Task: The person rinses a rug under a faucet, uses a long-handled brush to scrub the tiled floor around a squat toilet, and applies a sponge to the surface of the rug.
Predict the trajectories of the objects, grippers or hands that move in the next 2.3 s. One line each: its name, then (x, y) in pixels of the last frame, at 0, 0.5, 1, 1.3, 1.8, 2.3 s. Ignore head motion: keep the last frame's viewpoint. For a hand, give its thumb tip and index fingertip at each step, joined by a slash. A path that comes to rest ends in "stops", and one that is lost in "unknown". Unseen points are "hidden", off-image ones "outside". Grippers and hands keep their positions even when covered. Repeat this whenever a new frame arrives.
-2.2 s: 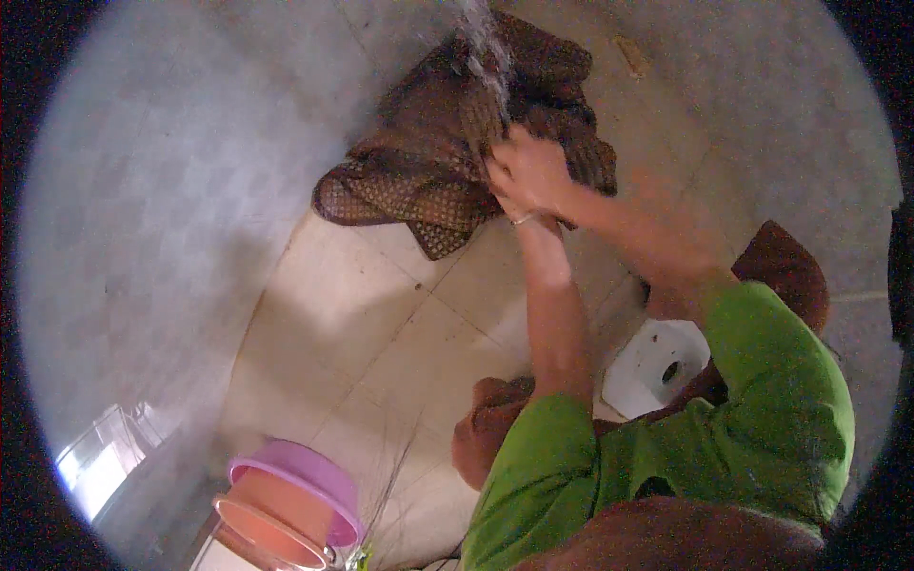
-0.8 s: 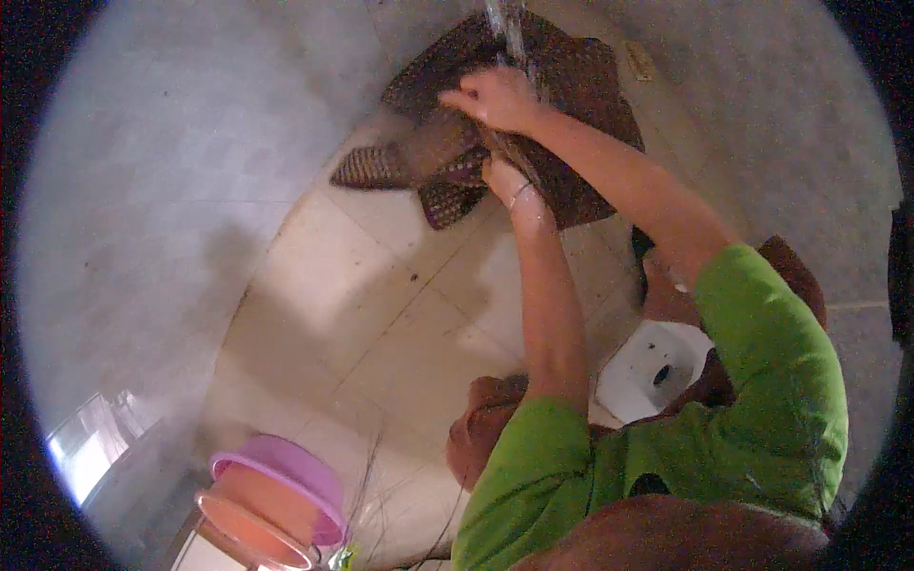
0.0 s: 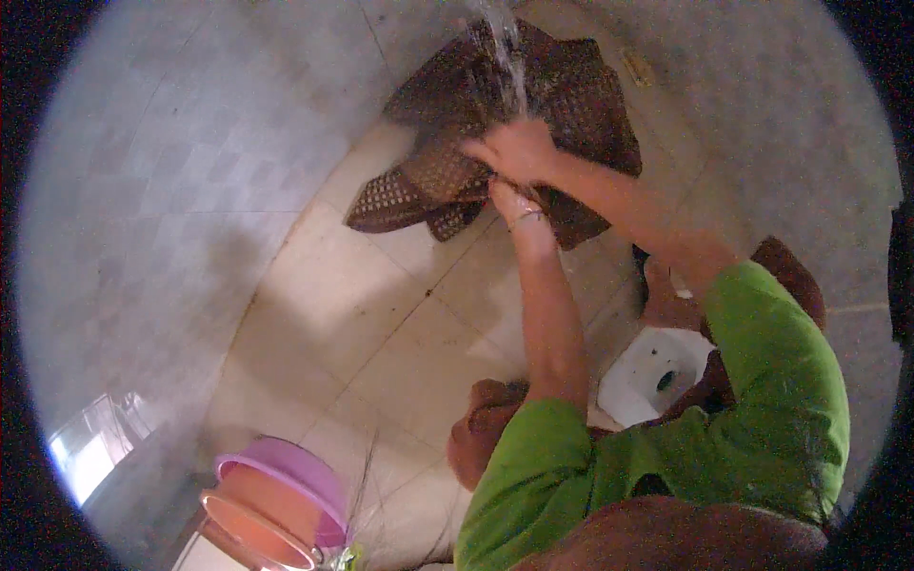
brown woven rug: (500, 131) (514, 120) (512, 118) (511, 114) (517, 98) (521, 98)
left hand: (497, 162)/(503, 148) (516, 152)/(523, 143) (498, 161)/(500, 146) (472, 162)/(478, 143) (505, 90)/(488, 96) (559, 40)/(535, 52)
right hand: (470, 146)/(500, 151) (489, 91)/(511, 95) (538, 29)/(543, 42) (530, 17)/(537, 26) unknown

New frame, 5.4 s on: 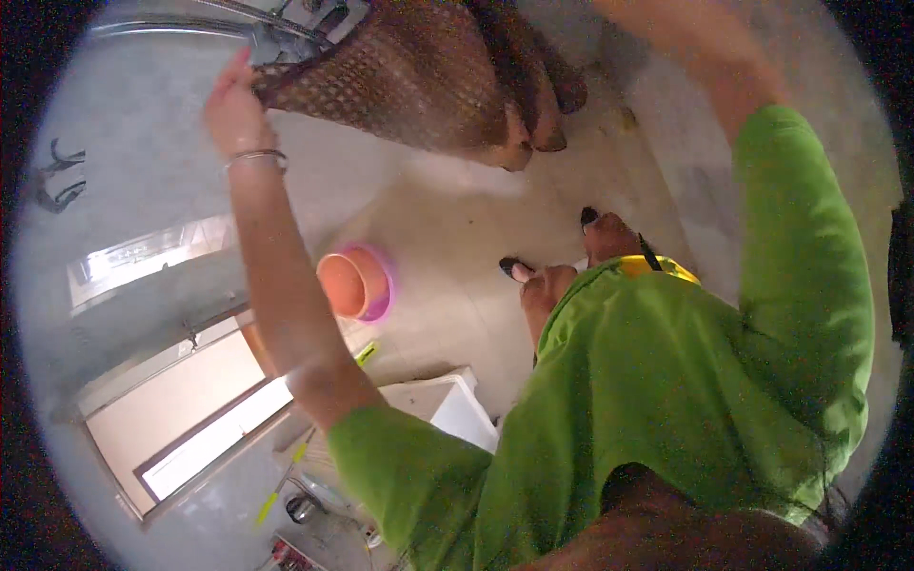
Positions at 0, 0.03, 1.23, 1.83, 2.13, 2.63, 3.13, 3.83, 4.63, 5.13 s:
brown woven rug: (443, 79) (435, 82) (448, 115) (420, 85) (390, 83) (384, 96) (427, 128) (426, 143) (503, 132) (503, 132)
left hand: (245, 61)/(247, 49) (251, 60)/(254, 49) outside (152, 39)/(186, 17) (132, 69)/(159, 50) (175, 157)/(188, 149) (190, 164)/(194, 163) (221, 238)/(218, 234) (389, 150)/(390, 155) (459, 239)/(449, 238)
right hand: outside outside outside outside outside outside outside (574, 24)/(574, 21) (600, 97)/(603, 79) (580, 175)/(579, 168)

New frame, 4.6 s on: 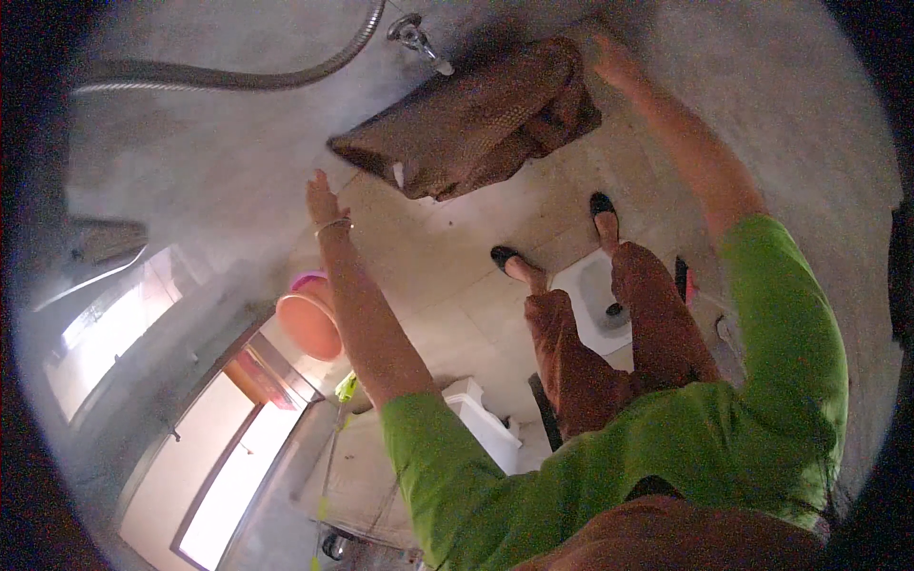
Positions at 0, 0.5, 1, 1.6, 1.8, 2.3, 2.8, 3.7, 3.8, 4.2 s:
brown woven rug: (471, 121) (471, 121) (469, 157) (469, 211) (471, 213) (481, 204) (470, 204) (476, 199) stops
left hand: (315, 179)/(320, 180) (431, 258)/(418, 257) (415, 202)/(409, 205) (400, 233)/(394, 236) (447, 258)/(435, 256) (438, 200)/(423, 187) (494, 216)/(480, 202) (485, 239)/(470, 219) (489, 245)/(473, 226) (485, 258)/(476, 237)
right hand: (600, 60)/(602, 36) (571, 158)/(569, 148) (517, 171)/(502, 165) (558, 189)/(554, 183) (569, 204)/(563, 199) (483, 179)/(470, 166) (525, 172)/(512, 160) (654, 98)/(659, 87) (656, 99)/(661, 86) (625, 121)/(616, 105)

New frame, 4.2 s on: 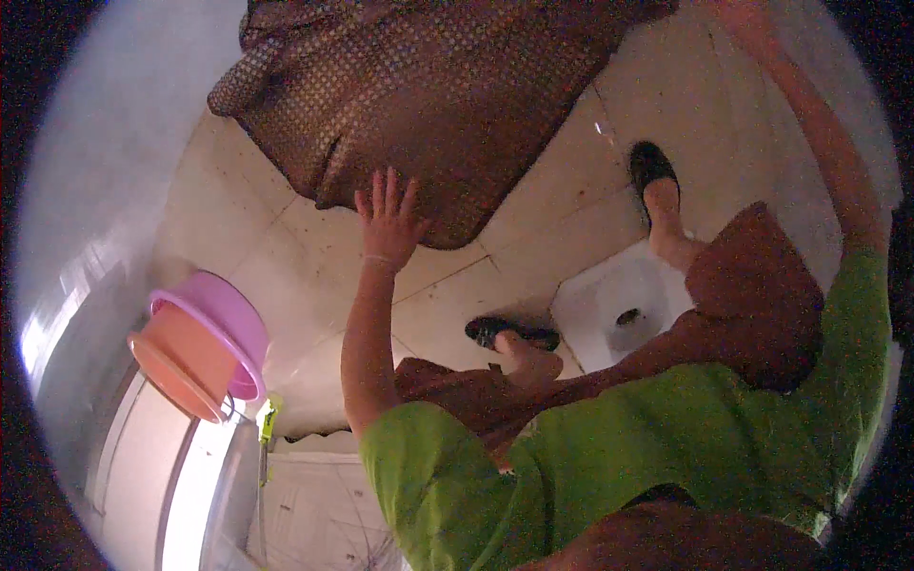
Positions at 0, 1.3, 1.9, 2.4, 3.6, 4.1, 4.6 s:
yellow scrubbing sponge: hidden (466, 126) (437, 47) (405, 173) (489, 155) (435, 60) (498, 46)
right hand: outside (476, 130)/(488, 112) (447, 88)/(437, 71) (401, 150)/(397, 130) (499, 114)/(497, 101) (492, 81)/(499, 70) (497, 61)/(487, 44)

